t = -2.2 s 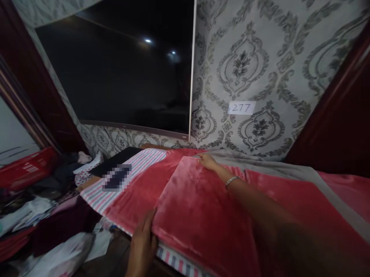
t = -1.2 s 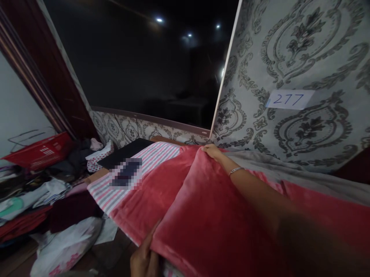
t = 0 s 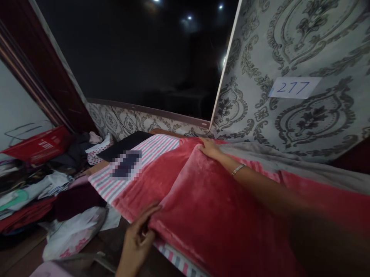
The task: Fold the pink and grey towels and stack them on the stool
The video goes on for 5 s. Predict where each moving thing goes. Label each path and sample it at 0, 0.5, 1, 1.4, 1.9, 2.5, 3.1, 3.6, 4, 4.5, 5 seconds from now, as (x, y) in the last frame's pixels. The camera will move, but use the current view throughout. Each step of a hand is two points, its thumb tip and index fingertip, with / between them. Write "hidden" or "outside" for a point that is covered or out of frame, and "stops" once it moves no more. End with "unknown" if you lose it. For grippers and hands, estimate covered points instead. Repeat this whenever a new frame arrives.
pink plush towel: (272, 223) (278, 228) (278, 227) (279, 235) (282, 235) (284, 235) (293, 239) (277, 230) (286, 234) (288, 237) (275, 228)
left hand: (149, 227)/(160, 208) (199, 214)/(193, 188) (193, 208)/(189, 186) (196, 203)/(192, 183) (262, 272)/(254, 255) (263, 268)/(262, 268) (269, 239)/(269, 232) (273, 264)/(261, 222) (272, 258)/(265, 220) outside/(317, 272) outside/(313, 270)
right hand: (197, 147)/(198, 139) (188, 161)/(191, 152) (193, 158)/(195, 148) (267, 177)/(262, 165) (257, 185)/(256, 185) (260, 177)/(256, 177) (262, 170)/(260, 159) (242, 174)/(246, 163) (288, 186)/(281, 171) (316, 188)/(298, 177) (291, 171)/(285, 166)

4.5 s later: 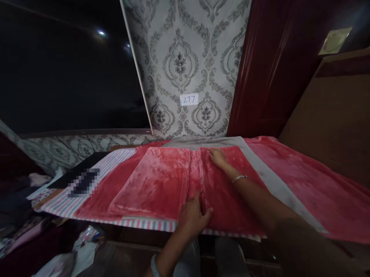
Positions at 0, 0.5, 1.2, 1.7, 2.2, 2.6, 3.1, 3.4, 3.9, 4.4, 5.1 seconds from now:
left hand: (209, 209)/(202, 192) (207, 220)/(205, 194) (211, 210)/(213, 191) (225, 219)/(216, 195) (177, 198)/(177, 184) (190, 208)/(186, 189) (191, 211)/(187, 194) (161, 195)/(158, 182) (155, 202)/(154, 190) (134, 200)/(132, 191) (124, 200)/(126, 199)
right hand: (211, 154)/(205, 151) (205, 150)/(203, 148) (202, 149)/(200, 145) (197, 160)/(196, 153) (189, 156)/(188, 152) (189, 158)/(186, 152) (177, 175)/(178, 166) (173, 188)/(177, 172) (175, 197)/(178, 180) (180, 225)/(175, 204) (189, 229)/(181, 209)

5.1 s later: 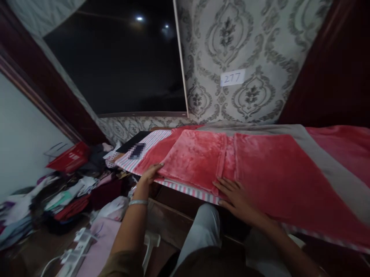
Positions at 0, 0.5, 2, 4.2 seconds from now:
pink plush towel: (230, 163) (228, 165) (225, 162) (216, 156)
left hand: (165, 165)/(165, 165) (160, 177)/(162, 162) (156, 176)/(156, 177) (154, 177)/(158, 174)
right hand: (218, 200)/(211, 183) (212, 189)/(205, 182) (216, 189)/(210, 186) (186, 126)/(188, 128)

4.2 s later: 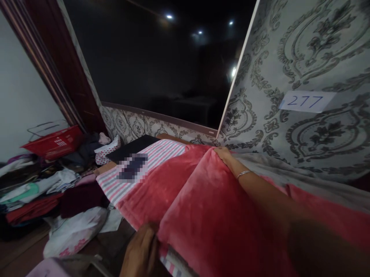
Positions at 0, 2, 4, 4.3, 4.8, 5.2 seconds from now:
pink plush towel: (275, 231) (315, 274) (274, 240) (282, 249) (297, 254) (321, 270)
left hand: (152, 238)/(159, 231) (157, 233)/(161, 215) (206, 152)/(202, 153) (201, 162)/(195, 156) (201, 188)/(197, 174) (177, 205)/(172, 190)
right hand: (210, 146)/(211, 149) (260, 173)/(260, 176) (258, 188)/(257, 173) (260, 188)/(263, 172) (260, 238)/(250, 213) outside

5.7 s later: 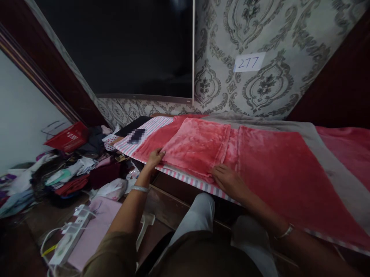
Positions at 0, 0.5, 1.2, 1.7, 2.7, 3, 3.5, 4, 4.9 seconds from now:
left hand: (165, 150)/(166, 149) (171, 164)/(174, 162) (174, 170)/(178, 167) (174, 170)/(180, 168) (175, 169)/(179, 166) (179, 169)/(183, 165) (185, 171)/(190, 166) (200, 174)/(205, 170) (210, 180)/(216, 174)
right hand: (213, 176)/(207, 178) (213, 154)/(211, 155) (216, 174)/(210, 172) (209, 152)/(205, 152) (202, 131)/(201, 127) (215, 131)/(216, 126) (225, 130)/(230, 127) (227, 125)/(231, 118) (224, 129)/(229, 120)

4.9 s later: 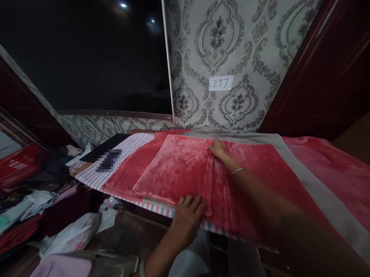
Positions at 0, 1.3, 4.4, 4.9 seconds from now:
pink plush towel: (221, 181) (221, 177) (262, 176) (264, 193)
left hand: (201, 213)/(207, 203) (150, 180)/(146, 177) unknown
right hand: (208, 146)/(211, 136) (188, 201)/(191, 182) (276, 196)/(285, 185) outside/(334, 219)

